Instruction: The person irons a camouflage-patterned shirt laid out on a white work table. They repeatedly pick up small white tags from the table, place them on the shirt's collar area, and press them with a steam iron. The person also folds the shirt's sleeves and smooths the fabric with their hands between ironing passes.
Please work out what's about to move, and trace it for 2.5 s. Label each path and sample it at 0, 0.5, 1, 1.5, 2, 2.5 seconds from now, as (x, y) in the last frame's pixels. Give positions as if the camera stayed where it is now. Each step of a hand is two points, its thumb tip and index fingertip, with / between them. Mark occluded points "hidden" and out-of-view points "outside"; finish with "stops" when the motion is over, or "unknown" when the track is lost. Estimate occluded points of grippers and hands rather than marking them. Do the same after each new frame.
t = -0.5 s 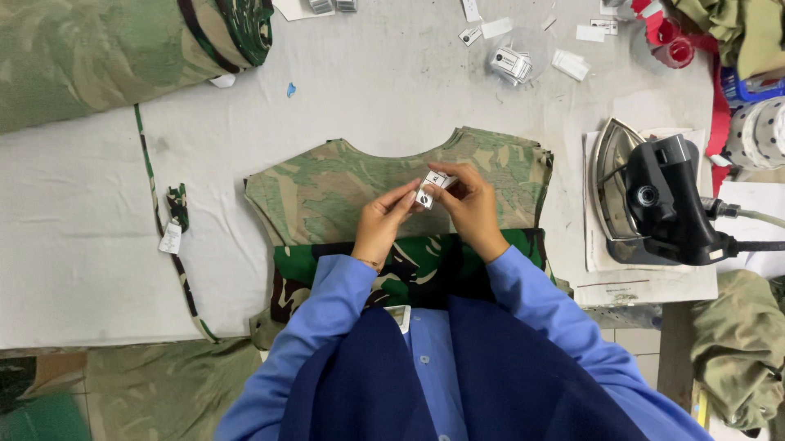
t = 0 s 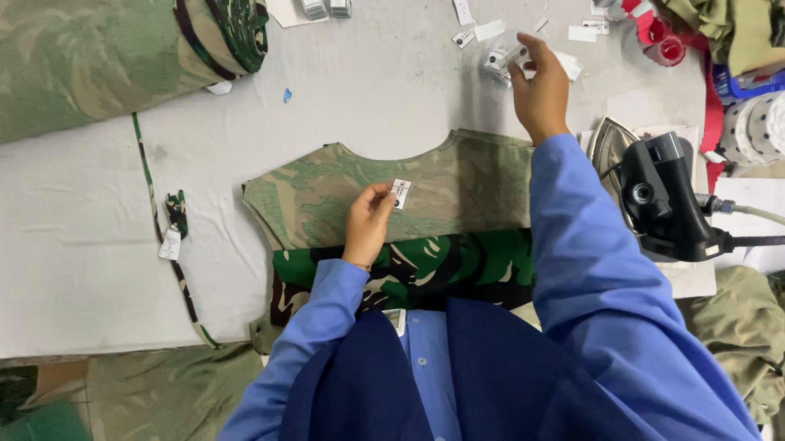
left hand: (393, 195)/(395, 190) (391, 195)/(374, 165) (395, 198)/(346, 156) (397, 200)/(353, 159) (381, 192)/(348, 162) (339, 193)/(308, 166)
right hand: (511, 64)/(520, 37) (417, 188)/(419, 179) (416, 197)/(450, 175) (420, 198)/(453, 176) (449, 186)/(474, 165) (658, 154)/(692, 148)

